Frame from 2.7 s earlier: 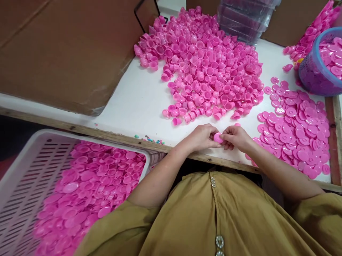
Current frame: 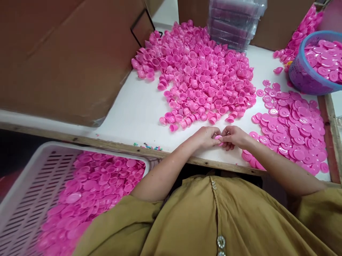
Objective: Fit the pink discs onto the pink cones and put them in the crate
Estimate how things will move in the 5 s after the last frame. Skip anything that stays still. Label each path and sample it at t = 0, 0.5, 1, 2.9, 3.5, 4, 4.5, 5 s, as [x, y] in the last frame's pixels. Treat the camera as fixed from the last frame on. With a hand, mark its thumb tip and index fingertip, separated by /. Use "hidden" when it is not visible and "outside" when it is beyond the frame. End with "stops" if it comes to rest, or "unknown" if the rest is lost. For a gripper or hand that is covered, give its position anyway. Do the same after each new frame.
pink plastic cone: hidden hidden hidden hidden [212, 125] [218, 140] [212, 139] hidden
pink plastic disc: hidden hidden hidden [251, 122] [248, 122] [224, 141] [216, 142] [216, 140]
left hand: [222, 144]/[220, 141] [140, 154]/[136, 148] [191, 132]/[191, 130] [118, 166]/[114, 163] [213, 128]/[213, 126] [219, 143]/[218, 141] [216, 147]/[217, 143] [218, 142]/[215, 141]
right hand: [214, 139]/[222, 138] [249, 139]/[250, 134] [247, 138]/[249, 133] [253, 122]/[257, 118] [247, 128]/[251, 128] [219, 139]/[226, 139] [215, 140]/[221, 139] [213, 139]/[220, 137]

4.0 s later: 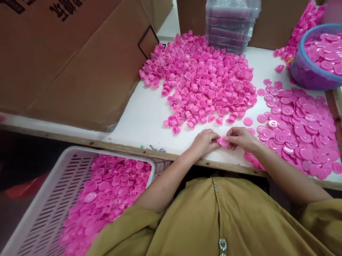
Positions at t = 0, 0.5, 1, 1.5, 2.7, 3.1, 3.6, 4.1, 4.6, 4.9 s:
pink plastic disc: [224, 142] [217, 142] [217, 140] [188, 149] hidden hidden hidden hidden hidden hidden
pink plastic disc: hidden hidden hidden hidden [230, 137] [214, 141] [212, 137] hidden hidden hidden
left hand: [220, 144]/[220, 141] [217, 147]/[218, 143] [219, 143]/[216, 141] [184, 155]/[186, 150] [215, 142]/[215, 141] [216, 147]/[214, 144] [216, 141]/[214, 138] [113, 161]/[112, 161] [212, 115]/[211, 116] [213, 125]/[212, 124]

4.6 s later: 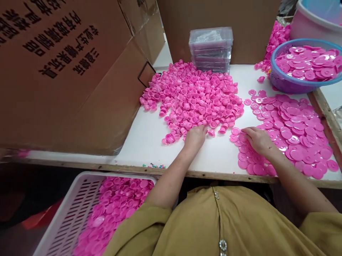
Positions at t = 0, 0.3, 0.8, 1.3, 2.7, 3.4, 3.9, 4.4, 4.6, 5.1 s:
pink plastic cone: hidden [207, 135] [210, 149] [206, 150] hidden hidden hidden hidden hidden hidden
pink plastic disc: hidden hidden [239, 142] [210, 150] hidden hidden hidden hidden hidden hidden
pink plastic cone: hidden hidden hidden hidden hidden [211, 144] [206, 150] hidden hidden hidden
pink plastic disc: hidden hidden hidden hidden [235, 131] [226, 141] [210, 150] [208, 148] [209, 149] hidden
left hand: [205, 129]/[204, 129] [207, 137]/[206, 137] [210, 151]/[212, 146] [212, 152]/[211, 149] unknown
right hand: [245, 133]/[240, 130] [249, 130]/[248, 128] [237, 141]/[240, 140] [208, 148]/[213, 147] [236, 131]/[236, 129] [224, 141]/[228, 140] [207, 149]/[213, 147] [207, 149]/[211, 146] [210, 147]/[216, 146] [229, 143]/[230, 140]

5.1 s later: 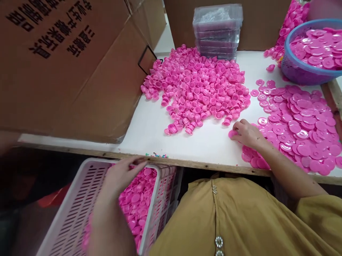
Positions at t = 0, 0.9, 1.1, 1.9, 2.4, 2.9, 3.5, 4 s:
pink plastic disc: [233, 134] [228, 138] [220, 140] [210, 145] [209, 142] hidden hidden hidden
pink plastic cone: hidden hidden hidden hidden hidden hidden [224, 123] [211, 139]
pink plastic disc: hidden hidden hidden hidden hidden [244, 131] [241, 132] [215, 139]
left hand: [147, 162]/[144, 159] [209, 147]/[210, 143] [207, 146]/[208, 144] [211, 150]/[211, 145] [212, 148]/[211, 144] [144, 172]/[142, 170] [225, 126]/[223, 125] [216, 141]/[213, 139]
right hand: [233, 135]/[234, 132] [224, 138]/[224, 139] [217, 140]/[221, 140] [209, 145]/[213, 141] [210, 144]/[212, 140] [243, 131]/[244, 127] [241, 130]/[241, 129] [210, 137]/[217, 137]

